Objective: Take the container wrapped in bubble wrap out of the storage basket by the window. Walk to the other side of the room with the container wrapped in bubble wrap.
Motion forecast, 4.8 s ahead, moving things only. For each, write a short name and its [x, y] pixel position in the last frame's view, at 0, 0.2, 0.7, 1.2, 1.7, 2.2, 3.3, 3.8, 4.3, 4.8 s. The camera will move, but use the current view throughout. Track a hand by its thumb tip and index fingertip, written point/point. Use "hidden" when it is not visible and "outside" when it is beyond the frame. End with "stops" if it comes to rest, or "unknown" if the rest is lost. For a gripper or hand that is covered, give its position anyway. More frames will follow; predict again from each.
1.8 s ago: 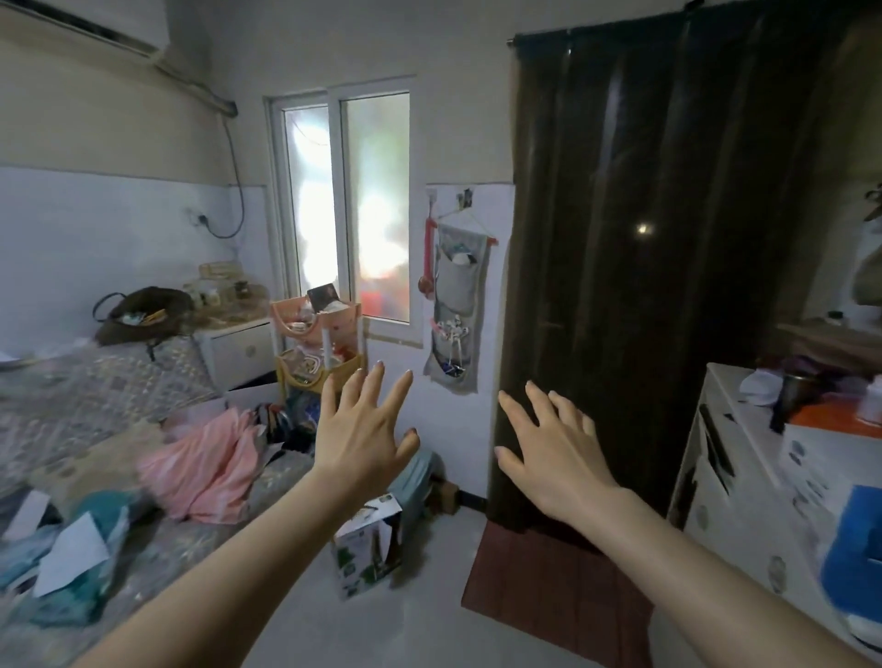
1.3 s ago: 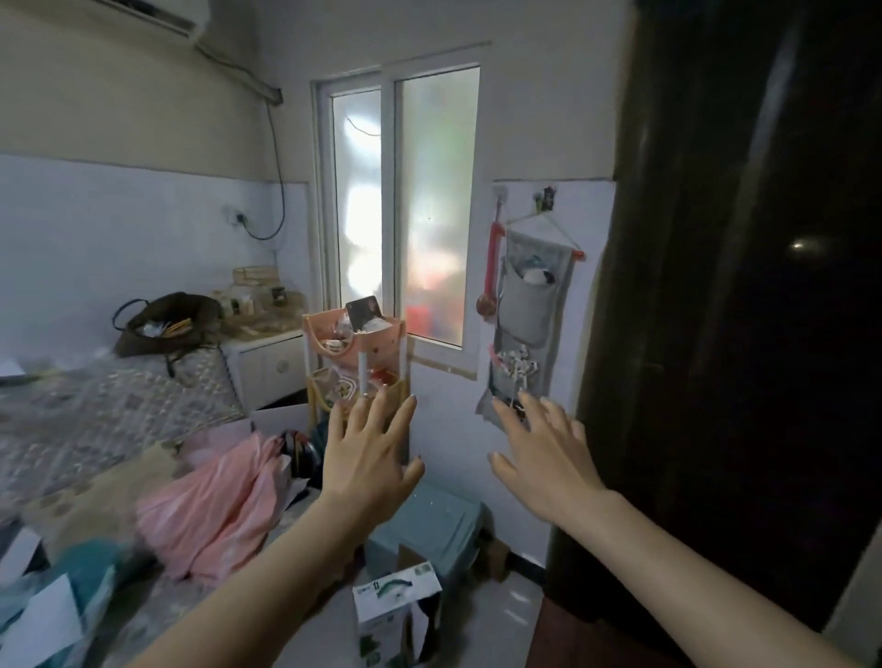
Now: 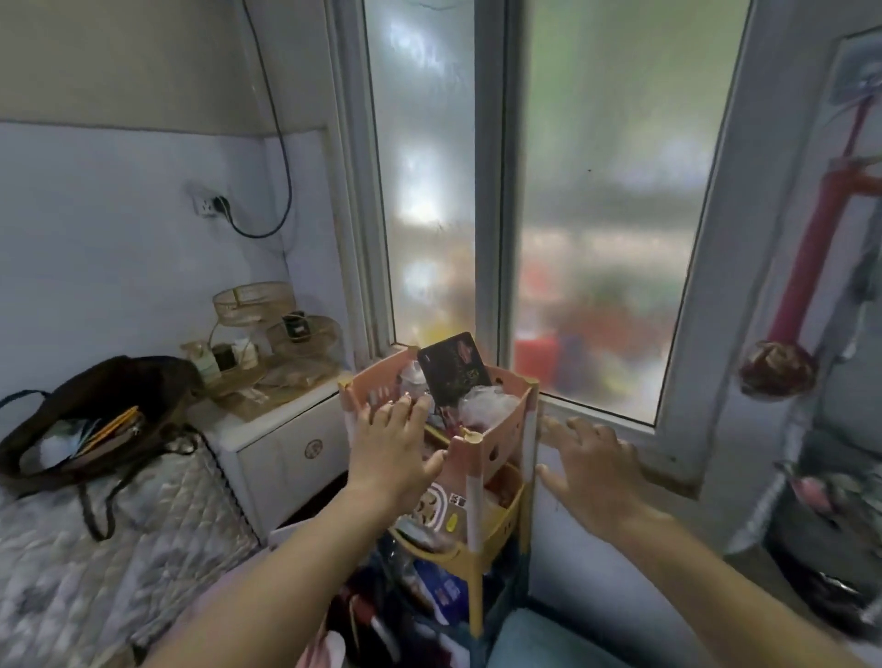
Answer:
clear plastic bag: [487, 408] [487, 408] [485, 405] [475, 371] [570, 484] hidden hidden hidden hidden hidden
left hand: [446, 441]/[425, 385] [470, 417]/[453, 375] [482, 399]/[473, 367] [482, 361]/[472, 325] [582, 457]/[589, 397] unknown
right hand: [533, 462]/[541, 415] [512, 419]/[521, 379] [482, 400]/[477, 377] [486, 351]/[488, 341] [620, 450]/[618, 437] unknown

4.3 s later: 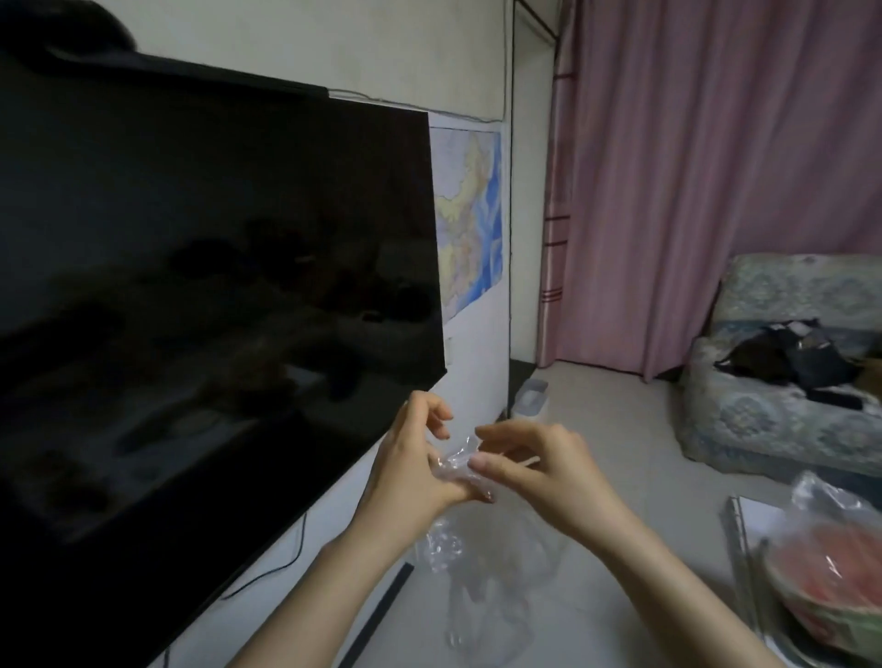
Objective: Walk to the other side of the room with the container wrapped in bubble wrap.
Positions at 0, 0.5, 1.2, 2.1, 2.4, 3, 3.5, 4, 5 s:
clear plastic bag: [485, 558] [525, 352] [600, 291] [601, 252] [593, 246] [575, 252] [555, 249] stops
left hand: [499, 491]/[456, 422] [521, 341]/[504, 303] [573, 276]/[573, 269] [597, 240]/[592, 236] [572, 236]/[574, 234] [557, 254]/[551, 254] [549, 233]/[523, 245] [544, 248]/[541, 252] [535, 244]/[527, 244]
right hand: [466, 459]/[471, 433] [552, 314]/[558, 323] [630, 262]/[636, 265] [597, 236]/[601, 236] [586, 238]/[591, 234] [563, 240]/[566, 239] [550, 240]/[553, 239] [545, 242]/[548, 241] [546, 246]/[549, 242]

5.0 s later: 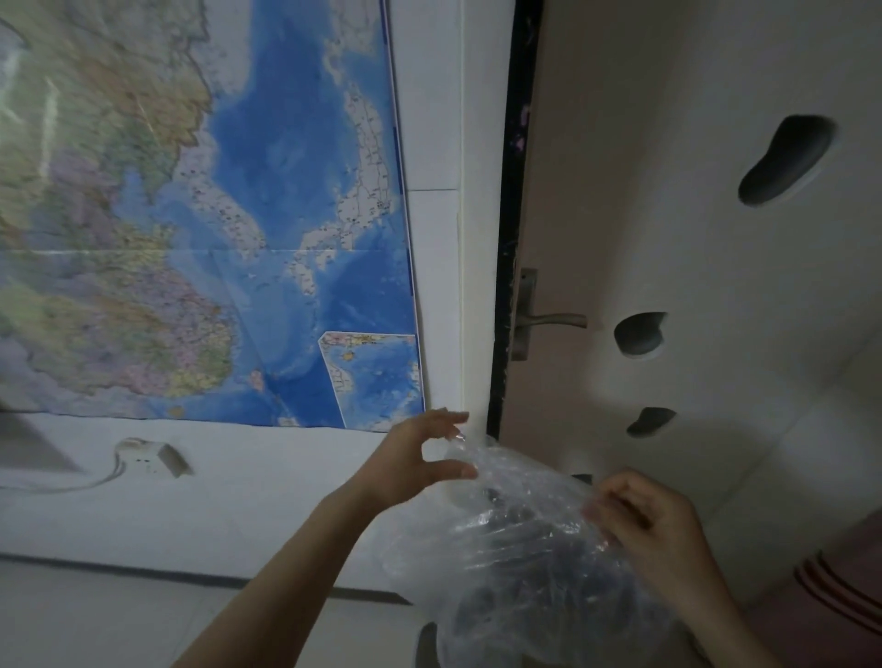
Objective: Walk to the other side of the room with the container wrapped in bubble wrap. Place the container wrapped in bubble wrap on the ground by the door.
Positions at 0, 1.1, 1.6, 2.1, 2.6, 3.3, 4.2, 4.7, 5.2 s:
clear plastic bag: [531, 562] [488, 558] [476, 565] [449, 565] [431, 605] outside outside stops
left hand: [479, 463]/[475, 429] [399, 513]/[393, 500] [402, 523]/[404, 451] [441, 499]/[444, 502] [378, 516]/[384, 526] [414, 616]/[409, 618] [428, 655]/[424, 636] [424, 652]/[419, 636] [438, 651]/[428, 624]
right hand: [580, 510]/[591, 515] [551, 445]/[547, 453] [526, 460]/[539, 476] [499, 558]/[503, 470] [519, 549]/[523, 545] [503, 630]/[522, 621] [490, 644]/[498, 630] outside/[510, 664] outside/[495, 650]

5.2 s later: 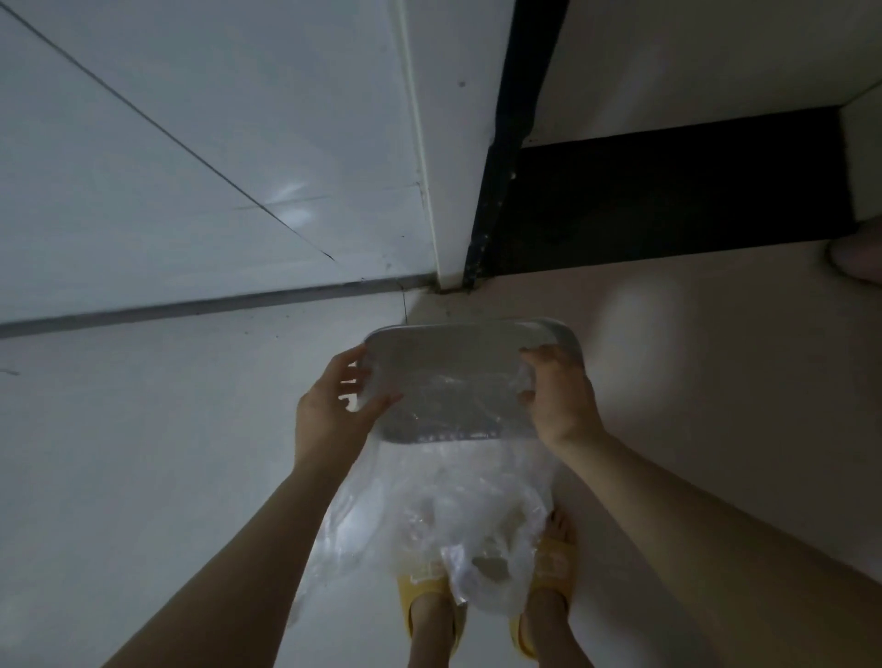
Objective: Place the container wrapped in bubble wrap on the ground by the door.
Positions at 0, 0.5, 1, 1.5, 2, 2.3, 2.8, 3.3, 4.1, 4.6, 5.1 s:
clear plastic bag: [444, 475] [445, 485] [444, 472] [455, 423] [447, 408] [454, 398] [446, 399] [449, 386] [476, 390] [502, 388] [518, 392]
left hand: [399, 389]/[365, 343] [363, 504]/[345, 437] [350, 457]/[343, 419] [379, 420]/[348, 358] [366, 469]/[322, 378] [364, 431]/[340, 385] [348, 407]/[324, 366] [320, 327]/[311, 343] [366, 327]/[360, 342] [521, 303]/[523, 281] [580, 322]/[564, 320]
right hand: [528, 388]/[520, 352] [510, 379]/[521, 347] [512, 484]/[532, 399] [523, 395]/[520, 350] [513, 462]/[516, 390] [540, 447]/[530, 412] [516, 406]/[520, 379] [522, 316]/[527, 318] [541, 314]/[546, 328] [613, 344]/[633, 330] [602, 388]/[609, 393]

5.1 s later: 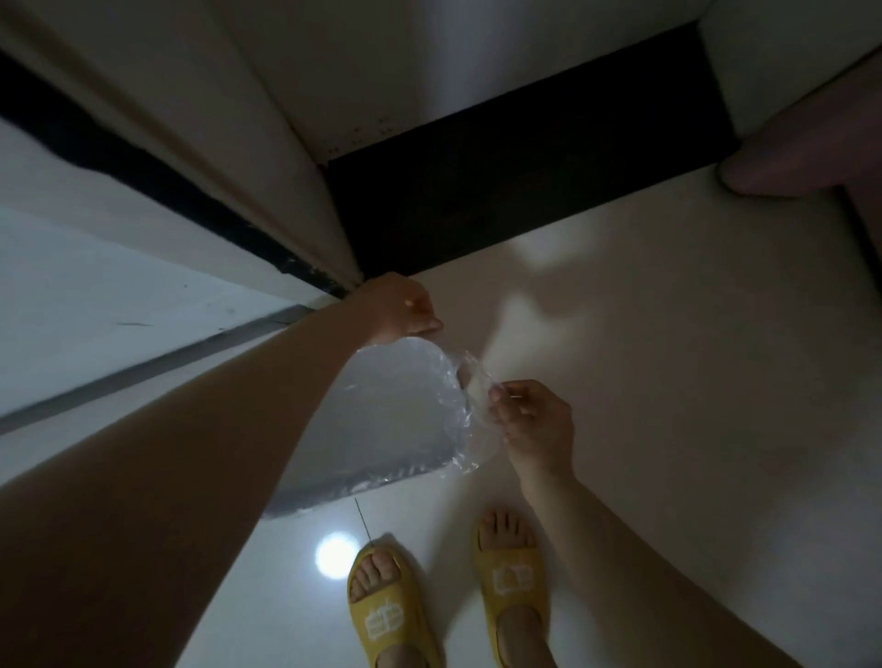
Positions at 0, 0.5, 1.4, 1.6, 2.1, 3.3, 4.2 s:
clear plastic bag: [393, 420] [367, 432] [349, 416] [363, 407] [377, 397] stops
left hand: [443, 323]/[429, 324] [367, 311]/[361, 287] [191, 518]/[190, 521] [210, 505]/[211, 518] [174, 497]/[165, 489] [282, 532]/[192, 398] [272, 527]/[161, 384]
right hand: [490, 387]/[494, 394] [517, 378]/[536, 357] [324, 517]/[327, 514] [339, 502]/[343, 506] [326, 526]/[318, 452] [430, 509]/[368, 348] [375, 502]/[330, 343]

